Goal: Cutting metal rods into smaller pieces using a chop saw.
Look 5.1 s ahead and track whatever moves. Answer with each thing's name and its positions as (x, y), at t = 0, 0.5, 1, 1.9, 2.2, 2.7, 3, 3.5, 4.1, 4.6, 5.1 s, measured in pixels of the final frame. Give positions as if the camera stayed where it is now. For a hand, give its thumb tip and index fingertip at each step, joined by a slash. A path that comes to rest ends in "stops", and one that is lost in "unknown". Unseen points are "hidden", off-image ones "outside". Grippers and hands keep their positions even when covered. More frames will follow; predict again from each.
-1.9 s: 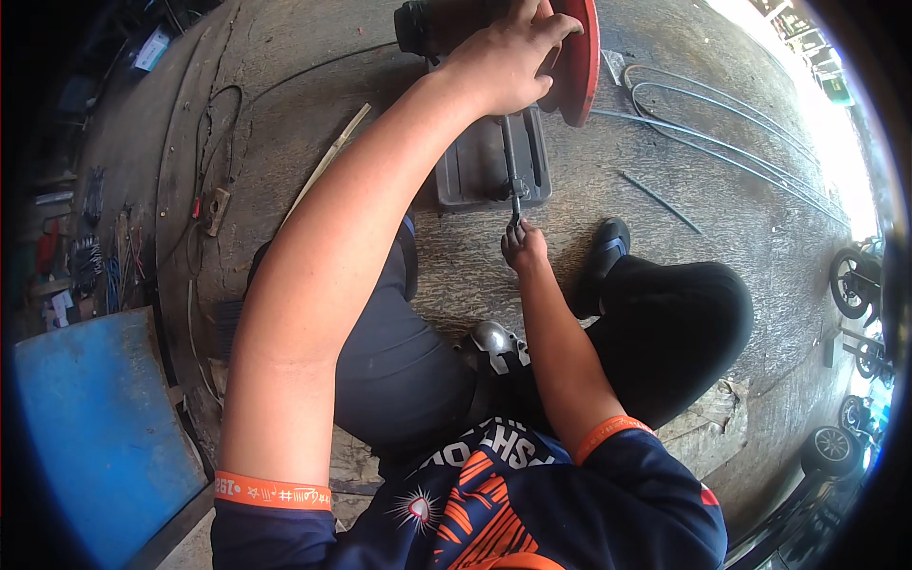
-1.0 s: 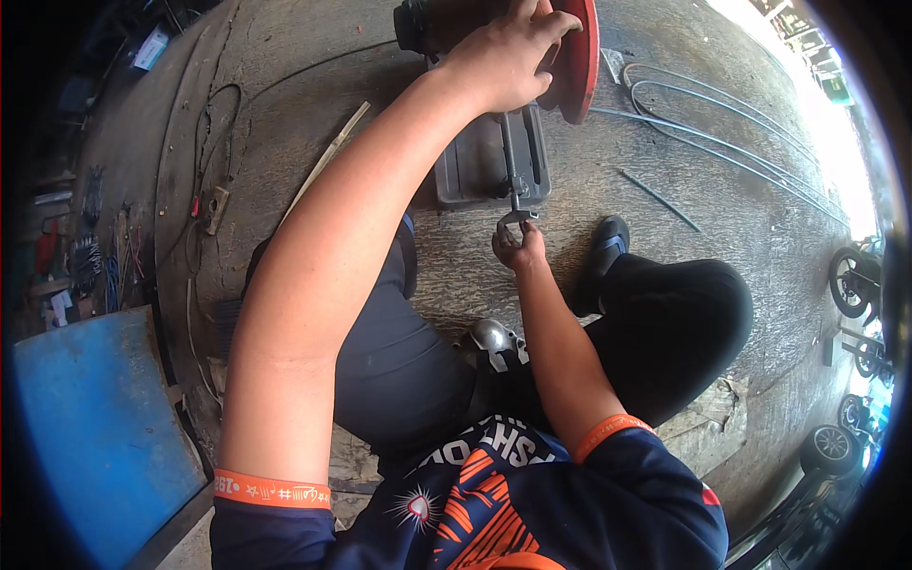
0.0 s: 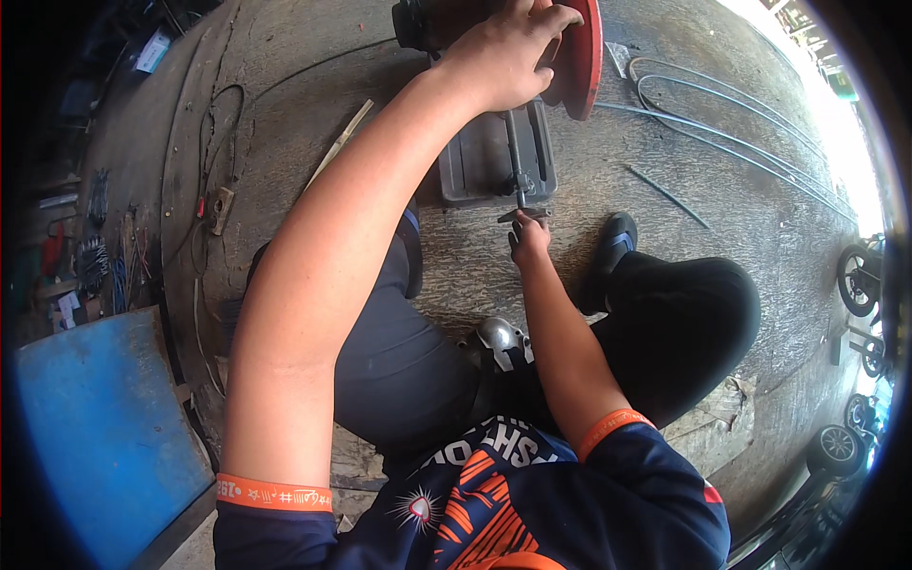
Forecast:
red chop saw head: (553, 37) (553, 37) (561, 41) outside (564, 17) outside stops
long bent steel rod: (673, 120) (673, 120) (673, 120) (657, 87) (657, 85) (642, 49) (515, 75) (531, 83) (504, 53) (511, 58) (522, 71)
short straight steel rod: hidden hidden hidden hidden hidden (361, 160) (361, 160) (361, 159) (385, 114) (419, 96) (424, 101)
left hand: (540, 70)/(576, 15) (550, 63)/(578, 12) (561, 24)/outside outside outside (367, 48)/(363, 43) (333, 204)/(347, 212) (327, 196)/(335, 202) (359, 148)/(362, 152) (393, 121)/(395, 124) (409, 119)/(410, 120)
right hand: (520, 211)/(522, 213) (527, 207)/(521, 203) (625, 117)/(629, 110) (621, 114)/(617, 118) (608, 118)/(605, 122) (627, 86)/(621, 87) (601, 102)/(595, 106) (614, 106)/(607, 111) (551, 116)/(550, 114) (554, 118)/(556, 114) (604, 95)/(596, 91)

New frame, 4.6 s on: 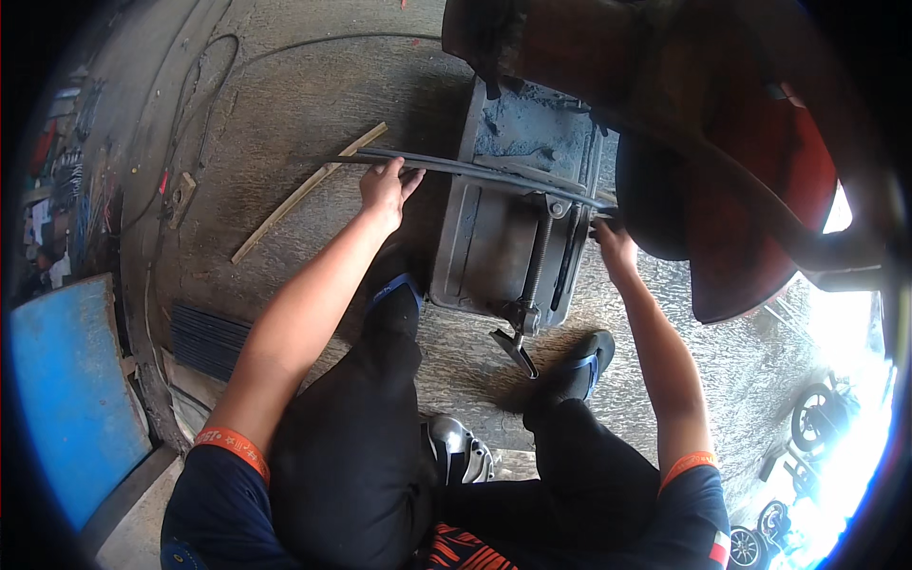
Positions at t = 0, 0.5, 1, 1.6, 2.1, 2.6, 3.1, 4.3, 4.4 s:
short straight steel rod: (442, 167) (446, 169) (444, 166) (459, 169) (452, 167) (465, 170) (457, 170) (466, 171) (467, 171)
left hand: (399, 158)/(401, 162) (420, 161)/(421, 161) (421, 160)/(421, 159) (423, 161)/(424, 161) (426, 158)/(422, 159) (432, 161)/(428, 160) (438, 162)/(435, 162) (435, 163)/(427, 159) (434, 163)/(426, 159)
right hand: (596, 219)/(600, 212) (663, 210)/(655, 197) (640, 201)/(633, 197) (632, 203)/(626, 199) (635, 206)/(627, 202) (639, 213)/(631, 207) (643, 212)/(632, 204) (638, 219)/(624, 212) (638, 219)/(623, 213)

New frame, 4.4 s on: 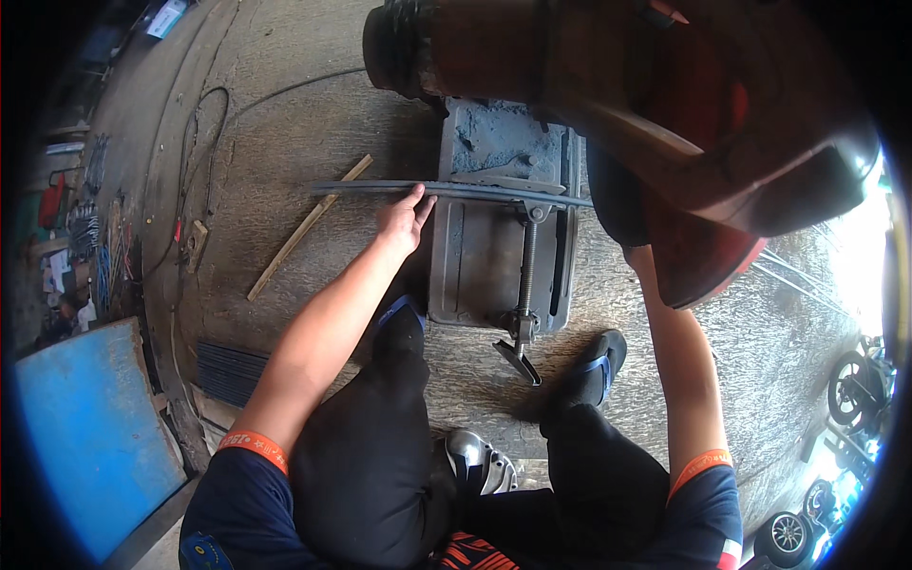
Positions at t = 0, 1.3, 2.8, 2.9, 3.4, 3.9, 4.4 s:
red chop saw head: (681, 107) (681, 107) (681, 107) (681, 107) (681, 107) (626, 171) (565, 201)
long bent steel rod: (583, 202) (583, 196) (587, 198) (587, 198) (735, 257) stops
short straight steel rod: (442, 191) (440, 189) (440, 189) (440, 188) (442, 190) (441, 187) (349, 184)
left hand: (421, 187)/(414, 184) (426, 185)/(421, 185) (417, 183)/(415, 185) (417, 184)/(415, 185) (414, 181)/(414, 182) (414, 179)/(411, 181) (406, 172)/(412, 174)
right hand: (632, 210)/(618, 207) (564, 209)/(567, 206) (565, 211)/(567, 203) (564, 211)/(566, 202) (680, 172)/(696, 140) (649, 299)/(743, 225) (554, 330)/(590, 324)

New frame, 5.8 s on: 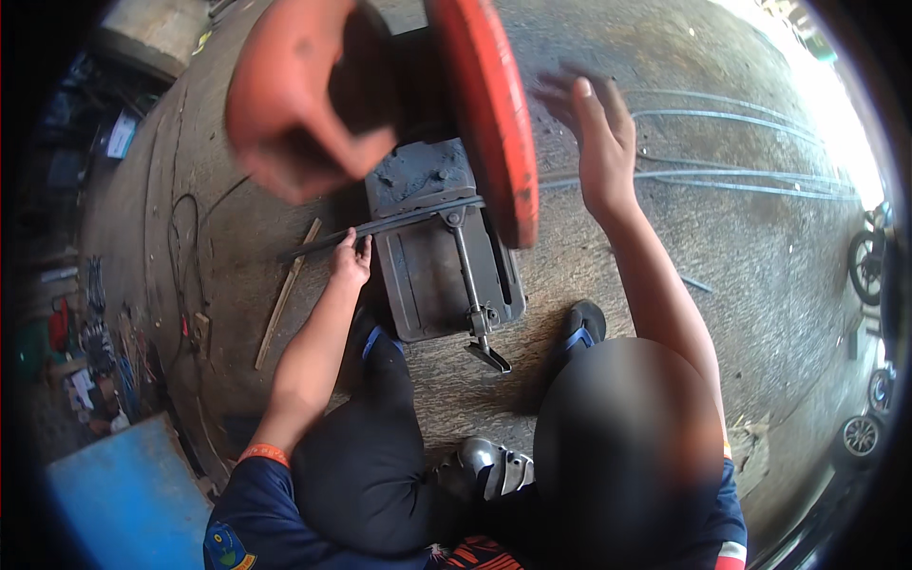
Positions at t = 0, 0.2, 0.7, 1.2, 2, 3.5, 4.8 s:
long bent steel rod: (670, 174) (637, 176) (606, 179) (521, 190) (520, 191) (503, 194) (636, 173)
right hand: (554, 115)/(552, 96) (549, 179)/(542, 179) (545, 173)/(540, 173) (536, 174)/(533, 172) (541, 174)/(541, 173) (533, 181)/(533, 179) (538, 185)/(540, 188)

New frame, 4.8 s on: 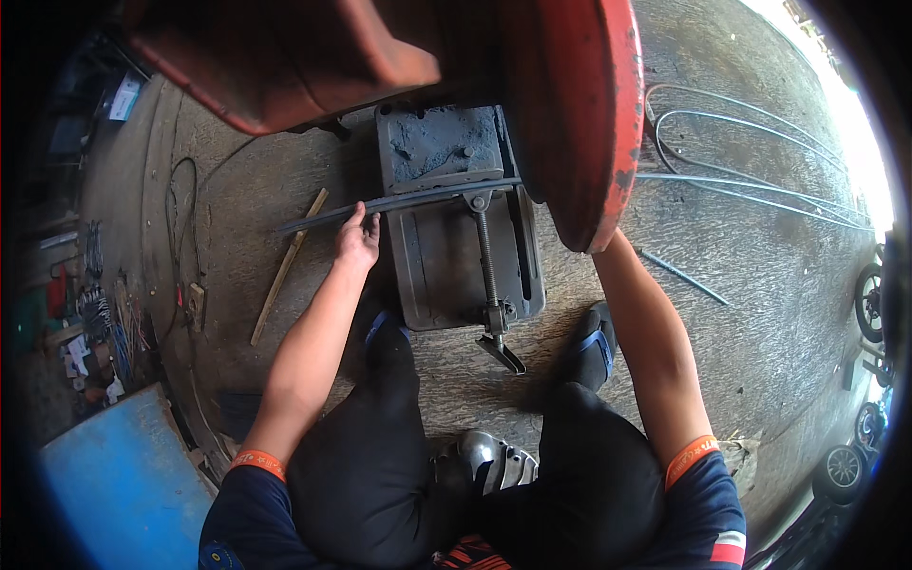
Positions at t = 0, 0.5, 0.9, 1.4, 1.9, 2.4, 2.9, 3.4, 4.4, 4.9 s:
red chop saw head: (492, 64) (492, 64) (520, 66) (537, 183) (528, 206) (476, 198) (500, 158) (478, 20) stops
long bent steel rod: (677, 177) (692, 193) (692, 193) (692, 193) (692, 193) (692, 193) (692, 193) (672, 176) (544, 177) (536, 179)
short straight steel rod: (396, 202) (393, 202) (400, 202) (359, 212) (332, 216) (352, 211) (373, 206) (395, 201) stops
left hand: (360, 201)/(362, 204) (358, 201)/(361, 205) (363, 201)/(363, 204) (379, 210)/(377, 206) (379, 213)/(376, 207) (335, 191)/(341, 190) (332, 198)/(340, 197) (361, 199)/(363, 204) stops
right hand: (567, 172)/(568, 175) (584, 153)/(576, 154) (542, 94)/outside (557, 308)/(569, 287) (547, 310)/(546, 292) (508, 329)/(524, 328) (521, 303)/(551, 248) (566, 168)/(559, 169) (565, 159)/(564, 162) (562, 156)/(552, 146)

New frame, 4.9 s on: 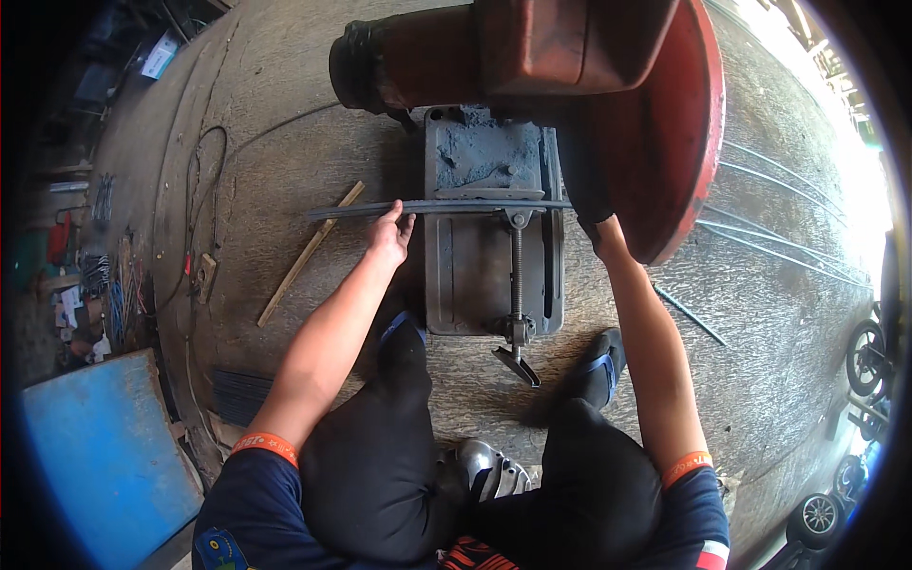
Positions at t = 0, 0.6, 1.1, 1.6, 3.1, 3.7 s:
red chop saw head: (606, 78) (606, 78) (587, 37) (546, 171) (627, 242) (618, 241)
long bent steel rod: (567, 205) (707, 237) stops
left hand: (399, 201)/(397, 205) (404, 203)/(399, 205) (405, 200)/(403, 204) (403, 198)/(402, 203) (412, 153)/(417, 154) (383, 165)/(389, 166)
right hand: (596, 188)/(588, 177) (629, 48)/(628, 36) (598, 30)/(611, 14) (630, 34)/(646, 2) (574, 246)/(617, 177) (576, 244)/(616, 175)

